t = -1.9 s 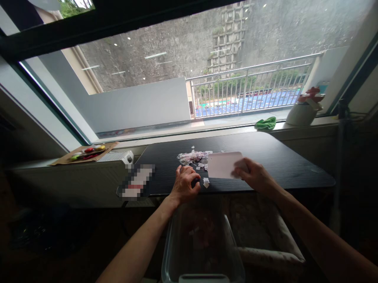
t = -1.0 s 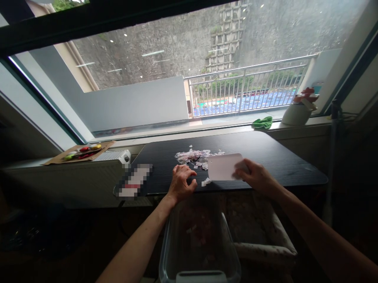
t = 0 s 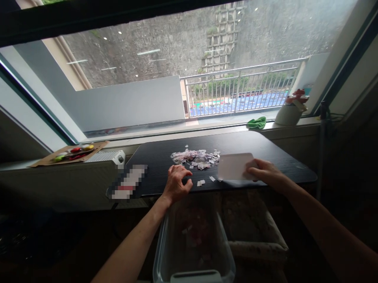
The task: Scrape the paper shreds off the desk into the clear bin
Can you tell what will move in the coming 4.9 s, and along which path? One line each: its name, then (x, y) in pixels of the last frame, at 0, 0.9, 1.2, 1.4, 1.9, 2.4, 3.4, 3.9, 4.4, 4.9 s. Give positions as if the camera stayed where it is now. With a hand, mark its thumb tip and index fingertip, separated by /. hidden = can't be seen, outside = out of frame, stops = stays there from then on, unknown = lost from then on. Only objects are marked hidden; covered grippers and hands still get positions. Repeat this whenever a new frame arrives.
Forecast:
white plastic scraper: (236, 167) (237, 163) (234, 166) (234, 169) (239, 171) (233, 164) (245, 167) (249, 170) (252, 171) (234, 155)
right hand: (245, 169)/(244, 168) (245, 167)/(246, 164) (242, 169)/(241, 166) (243, 171)/(243, 167) (249, 174)/(247, 171) (242, 168)/(241, 163) (255, 171)/(253, 166) (260, 173)/(257, 168) (263, 175)/(260, 170) (242, 159)/(242, 156)

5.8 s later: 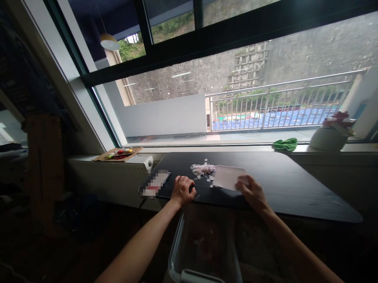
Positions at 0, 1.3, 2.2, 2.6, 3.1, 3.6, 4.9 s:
white plastic scraper: (230, 178) (227, 182) (236, 187) (228, 192) (250, 181) (263, 184) (261, 186)
pile of paper shreds: (204, 170) (206, 170) (211, 172) stops
right hand: (238, 182)/(239, 180) (235, 186)/(235, 184) (248, 191)/(247, 189) (238, 196)/(238, 194) (260, 186)/(260, 185) (273, 187)/(273, 183) (273, 189)/(272, 184)

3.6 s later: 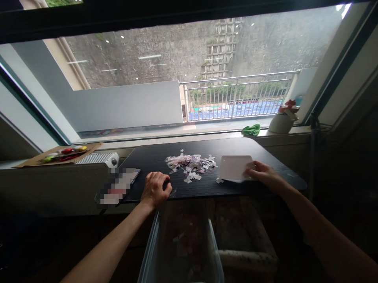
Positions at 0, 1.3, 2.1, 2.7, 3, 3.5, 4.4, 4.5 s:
white plastic scraper: (236, 168) (235, 171) (184, 164) (188, 166) (190, 172) (192, 176) (186, 172) (186, 175)
pile of paper shreds: (191, 164) (191, 164) (188, 166) (185, 166) (183, 161) stops
right hand: (244, 170)/(244, 166) (245, 172)/(244, 167) (193, 165)/(192, 163) (198, 168)/(199, 166) (200, 174)/(201, 171) (201, 178)/(201, 173) (196, 174)/(198, 171) (196, 175)/(198, 172)

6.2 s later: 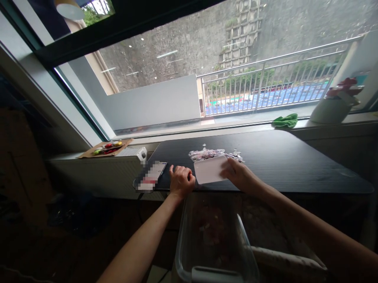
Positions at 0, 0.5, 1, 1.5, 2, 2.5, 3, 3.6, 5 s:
white plastic scraper: (211, 170) (230, 169) (270, 175) (258, 168) (230, 156) (231, 161) (229, 160) (236, 158) (254, 159)
pile of paper shreds: (208, 155) (213, 157) (213, 157) (213, 157) (206, 157) (203, 157) (203, 158) (206, 157) (217, 156)
left hand: (190, 174)/(191, 177) (190, 174)/(191, 176) (190, 173)/(191, 176) (193, 174)/(192, 176) (202, 173)/(201, 174) (201, 174)/(203, 176) (200, 173)/(202, 174) (211, 184)/(210, 175) (212, 159)/(214, 160)
right hand: (224, 171)/(225, 169) (243, 172)/(246, 171) (283, 177)/(284, 173) (275, 171)/(276, 167) (240, 162)/(241, 158) (239, 164)/(241, 160) (243, 164)/(241, 160) (250, 161)/(247, 157) (263, 163)/(263, 162)

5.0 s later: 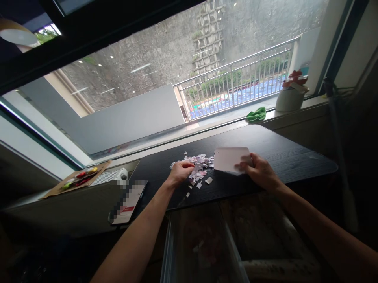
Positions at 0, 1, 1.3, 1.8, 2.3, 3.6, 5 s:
white plastic scraper: (232, 160) (224, 165) (230, 162) (236, 156) (236, 159) (248, 164) (216, 178)
pile of paper shreds: (198, 165) (198, 165) (198, 165) (198, 165) (198, 165) (198, 165) (186, 168)
left hand: (194, 169)/(196, 169) (196, 180)/(197, 183) (193, 183)/(196, 184) (212, 177)/(214, 176) (201, 193)/(208, 189) (227, 198)/(226, 184) (187, 190)/(191, 187)
right hand: (241, 163)/(241, 161) (232, 167)/(235, 164) (242, 164)/(241, 162) (244, 160)/(245, 158) (244, 162)/(245, 158) (258, 165)/(258, 162) (225, 179)/(225, 175)

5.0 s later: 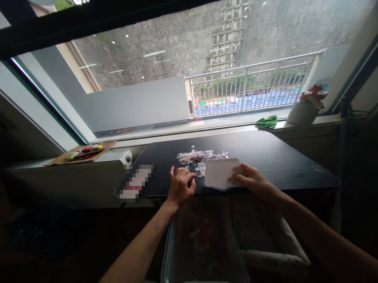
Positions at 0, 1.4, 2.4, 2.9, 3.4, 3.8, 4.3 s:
white plastic scraper: (223, 173) (226, 165) (228, 163) (246, 162) (244, 165) (236, 171) (254, 170)
left hand: (193, 180)/(196, 178) (195, 184)/(198, 184) (198, 188)/(201, 186) (216, 185)/(221, 184) (207, 185)/(210, 183) (207, 186)/(209, 187) (207, 187)/(209, 188)
right hand: (232, 176)/(232, 172) (234, 168)/(235, 165) (239, 168)/(238, 163) (256, 165)/(253, 161) (253, 167)/(251, 162) (247, 171)/(244, 166) (265, 172)/(262, 167)

